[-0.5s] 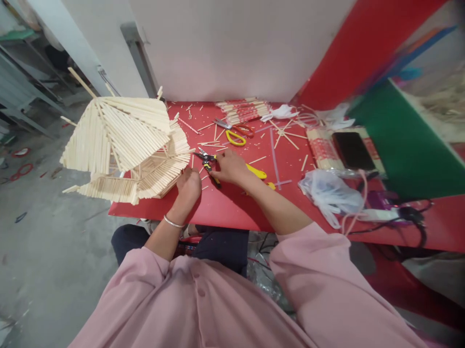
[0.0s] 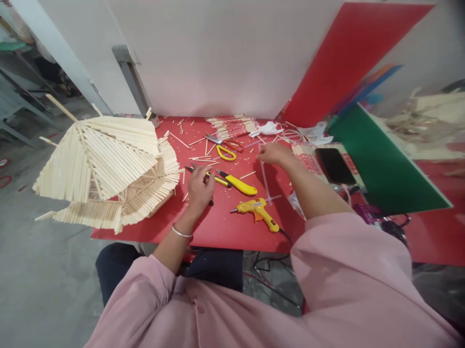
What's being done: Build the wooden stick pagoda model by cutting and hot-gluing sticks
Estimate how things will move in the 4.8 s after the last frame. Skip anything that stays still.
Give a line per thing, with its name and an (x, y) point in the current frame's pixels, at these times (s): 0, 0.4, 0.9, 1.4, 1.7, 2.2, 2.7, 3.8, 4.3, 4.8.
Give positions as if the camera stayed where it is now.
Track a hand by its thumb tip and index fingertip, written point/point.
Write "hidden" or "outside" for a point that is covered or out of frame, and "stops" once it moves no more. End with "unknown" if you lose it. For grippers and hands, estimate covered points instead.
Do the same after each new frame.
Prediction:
black and yellow cutting pliers: (206, 174) (206, 174) (206, 174) (206, 174) (206, 174) (206, 174) (206, 174) (206, 174) (201, 183) (207, 174)
long wooden stick: hidden (268, 143) (254, 161) (233, 176) (236, 188) (246, 187) (231, 191) (183, 210) (161, 229) (96, 241)
thin wooden stick: hidden (261, 144) (238, 163) (222, 176) (249, 186) (257, 178) hidden hidden hidden hidden
left hand: (210, 174)/(213, 169) (211, 174)/(215, 174) (249, 165)/(249, 178) (236, 171)/(232, 193) (243, 176)/(237, 199) (250, 162)/(245, 189) (242, 179)/(222, 206) (182, 202)/(192, 205) (158, 239)/(173, 235) (93, 251)/(114, 242)
right hand: (254, 157)/(257, 157) (263, 152)/(268, 149) (255, 190)/(255, 196) (242, 200)/(238, 205) (254, 198)/(241, 196) (268, 172)/(251, 177) (341, 165)/(319, 176) (232, 190)/(229, 185) (202, 200)/(210, 176) (220, 175)/(208, 182)

